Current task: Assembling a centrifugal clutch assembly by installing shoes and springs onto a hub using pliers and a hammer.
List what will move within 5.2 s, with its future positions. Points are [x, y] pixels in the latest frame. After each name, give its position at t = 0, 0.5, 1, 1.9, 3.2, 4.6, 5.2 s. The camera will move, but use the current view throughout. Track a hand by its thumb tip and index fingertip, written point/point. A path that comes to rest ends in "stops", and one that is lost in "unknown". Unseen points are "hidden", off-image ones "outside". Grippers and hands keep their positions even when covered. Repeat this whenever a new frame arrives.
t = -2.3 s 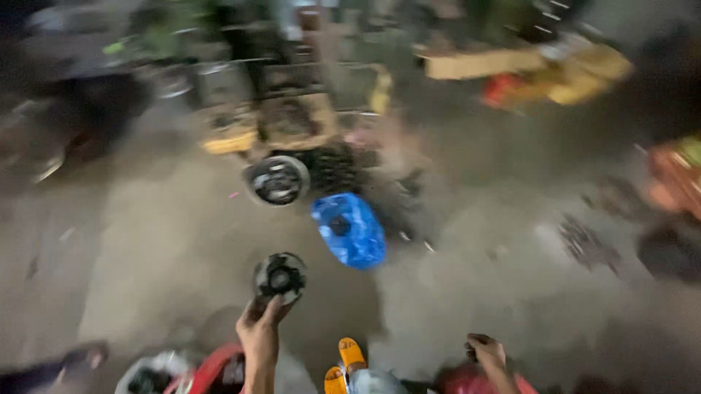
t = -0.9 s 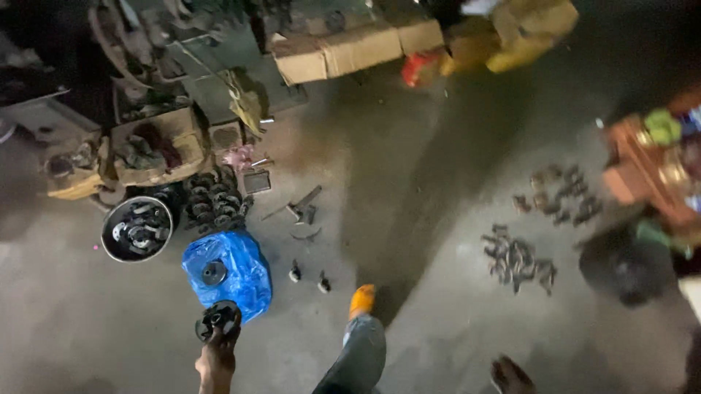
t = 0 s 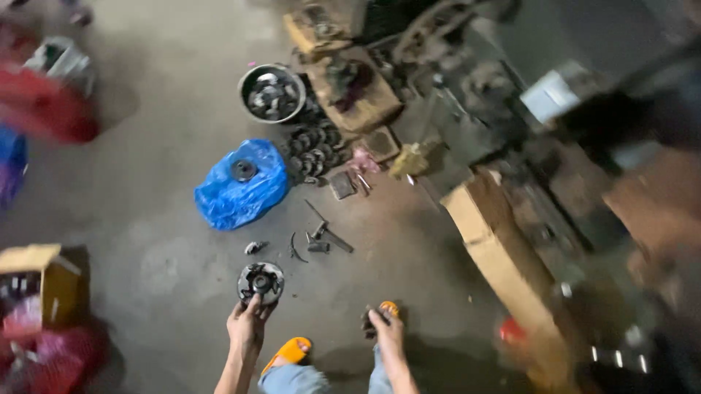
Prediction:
round metal clutch hub: [261, 283] [332, 326] [297, 288] [271, 262] [271, 262] [280, 262] [279, 263]
T-handle pick tool: [318, 245] [318, 245] [318, 245] [318, 245] [318, 245] [294, 269] [291, 270]
left hand: [253, 299]/[255, 293] [330, 335]/[324, 338] [296, 294]/[291, 294] [270, 288]/[270, 287] [288, 299]/[283, 296] [288, 273]/[271, 259] [290, 270]/[284, 268]
right hand: [373, 314]/[367, 311] [362, 320]/[360, 325] [322, 293]/[322, 292] [295, 257]/[295, 253] [295, 244]/[288, 240] [299, 269]/[293, 267] [295, 269]/[289, 268]

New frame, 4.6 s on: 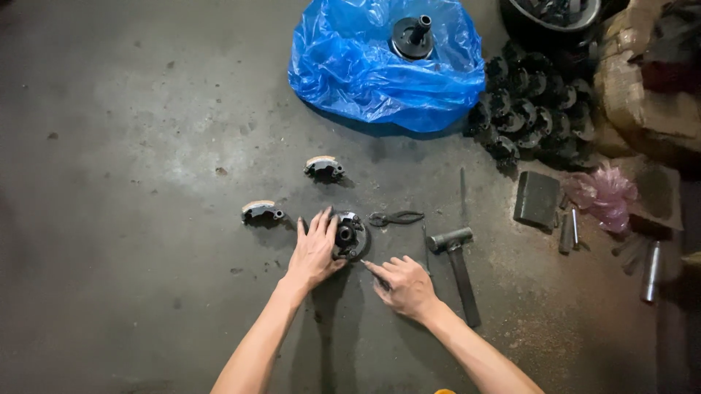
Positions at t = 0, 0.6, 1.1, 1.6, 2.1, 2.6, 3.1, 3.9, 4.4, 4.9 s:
T-handle pick tool: [380, 275] [374, 271] [369, 257] [364, 249] [373, 264] [372, 270] [369, 269] [360, 247] [381, 252] [384, 239]
left hand: [339, 265]/[335, 216] [350, 263]/[345, 250] [355, 256]/[348, 249] [355, 252]/[344, 253] [350, 260]/[346, 250] [353, 259]/[346, 254] [350, 260]/[343, 256] [355, 250]/[344, 252] [351, 256]/[349, 253] [354, 257]/[355, 259]
right hand: [376, 279]/[368, 266] [369, 273]/[360, 261] [374, 265]/[363, 256] [376, 261]/[366, 257] [365, 265]/[364, 260] [370, 269]/[365, 261] [371, 268]/[364, 260] [371, 261]/[362, 252] [377, 255]/[378, 251] [381, 253]/[385, 252]

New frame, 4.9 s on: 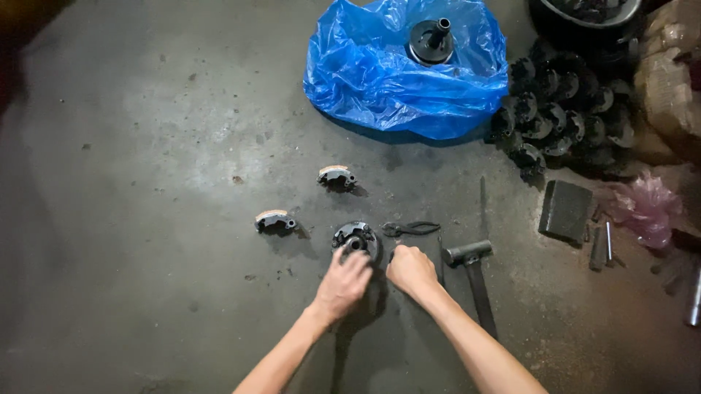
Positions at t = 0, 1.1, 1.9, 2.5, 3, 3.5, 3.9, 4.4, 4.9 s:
T-handle pick tool: [392, 257] [401, 286] [391, 280] [389, 279] [385, 273] [380, 272] [389, 264] [393, 260] [395, 258]
left hand: [365, 270]/[366, 272] [349, 276]/[349, 227] [351, 277]/[350, 228] [359, 278]/[355, 237] [369, 270]/[360, 268] [367, 271]/[361, 267] [363, 272]/[361, 266] [363, 273]/[363, 274] [365, 270]/[363, 267]
right hand: [393, 266]/[398, 264] [389, 290]/[384, 276] [381, 285]/[376, 273] [386, 288]/[375, 272] [396, 280]/[381, 272] [387, 282]/[377, 267] [379, 271]/[380, 264] [400, 271]/[396, 261] [405, 264]/[401, 265]

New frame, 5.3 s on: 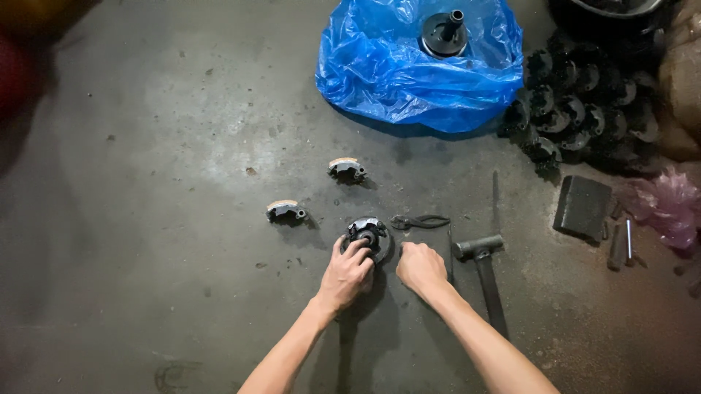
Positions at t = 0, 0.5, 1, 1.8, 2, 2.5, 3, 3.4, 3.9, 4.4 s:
T-handle pick tool: [402, 251] [401, 251] [403, 250] [396, 271] [396, 268] [394, 262] [389, 258] [389, 256] [384, 254] [433, 244]
left hand: [372, 264]/[367, 264] [364, 235]/[364, 236] [386, 262]/[361, 217] [360, 264]/[357, 216] [360, 264]/[357, 217] [373, 265]/[368, 253] [376, 258]/[368, 256] [376, 258]/[369, 256] [375, 259]/[369, 255] [368, 265]/[372, 259]
right hand: [411, 256]/[408, 261] [410, 258]/[406, 256] [407, 260]/[406, 252] [389, 278]/[385, 261] [391, 274]/[386, 260] [394, 269]/[388, 260] [403, 270]/[387, 259] [397, 267]/[387, 260] [386, 266]/[382, 253] [427, 247]/[437, 239]

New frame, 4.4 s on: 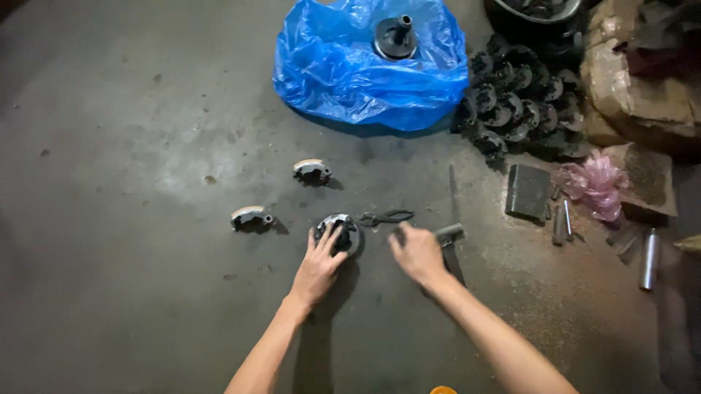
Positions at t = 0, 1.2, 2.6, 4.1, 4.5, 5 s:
round metal clutch hub: [338, 235] [338, 236] [335, 252] [329, 243] stops
T-handle pick tool: [399, 235] [447, 208] stops
metal hammer: [450, 243] [439, 248] [344, 245] [370, 322] stops
small metal retaining clips: hidden hidden hidden [296, 244] [297, 225] [299, 203]
left hand: [339, 263]/[342, 256] [348, 258]/[322, 217] [345, 271]/[321, 225] [299, 243]/[302, 242] [298, 201]/[300, 206] [302, 243]/[302, 228]
right hand: [394, 239]/[402, 231] [429, 267]/[429, 264] [349, 270]/[351, 246] [338, 257]/[340, 255] [338, 210]/[335, 205] [347, 222]/[351, 208]

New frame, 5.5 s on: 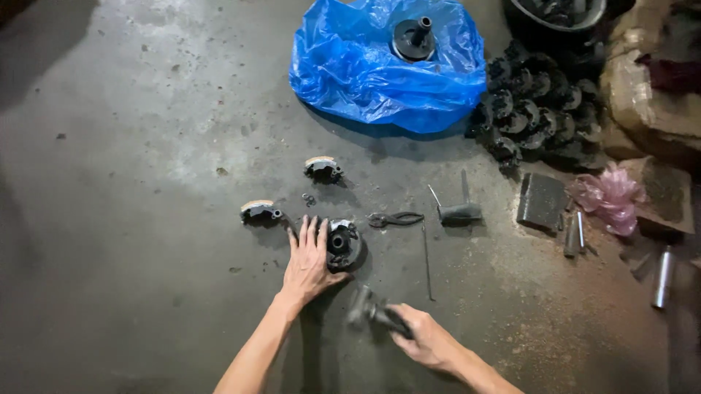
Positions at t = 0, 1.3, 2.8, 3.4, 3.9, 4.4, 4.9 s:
round metal clutch hub: [340, 244] [350, 253] [359, 280] stops
metal hammer: [376, 313] [360, 246] [498, 289] stops
spring-linked set of clutch shoes: hidden hidden [334, 243] [318, 261] [318, 265] [310, 260] [311, 253]
left hand: [348, 276]/[323, 221] [357, 269]/[333, 221] [323, 261]/[310, 215] [285, 265]/[302, 254] [295, 268]/[293, 251] [292, 270]/[292, 262] [288, 268]/[281, 238]
right hand: [398, 338]/[385, 311] [368, 279]/[366, 243] [349, 249]/[351, 235] [333, 265]/[330, 253] [341, 266]/[334, 248] [330, 246]/[336, 251] [318, 257]/[317, 246]

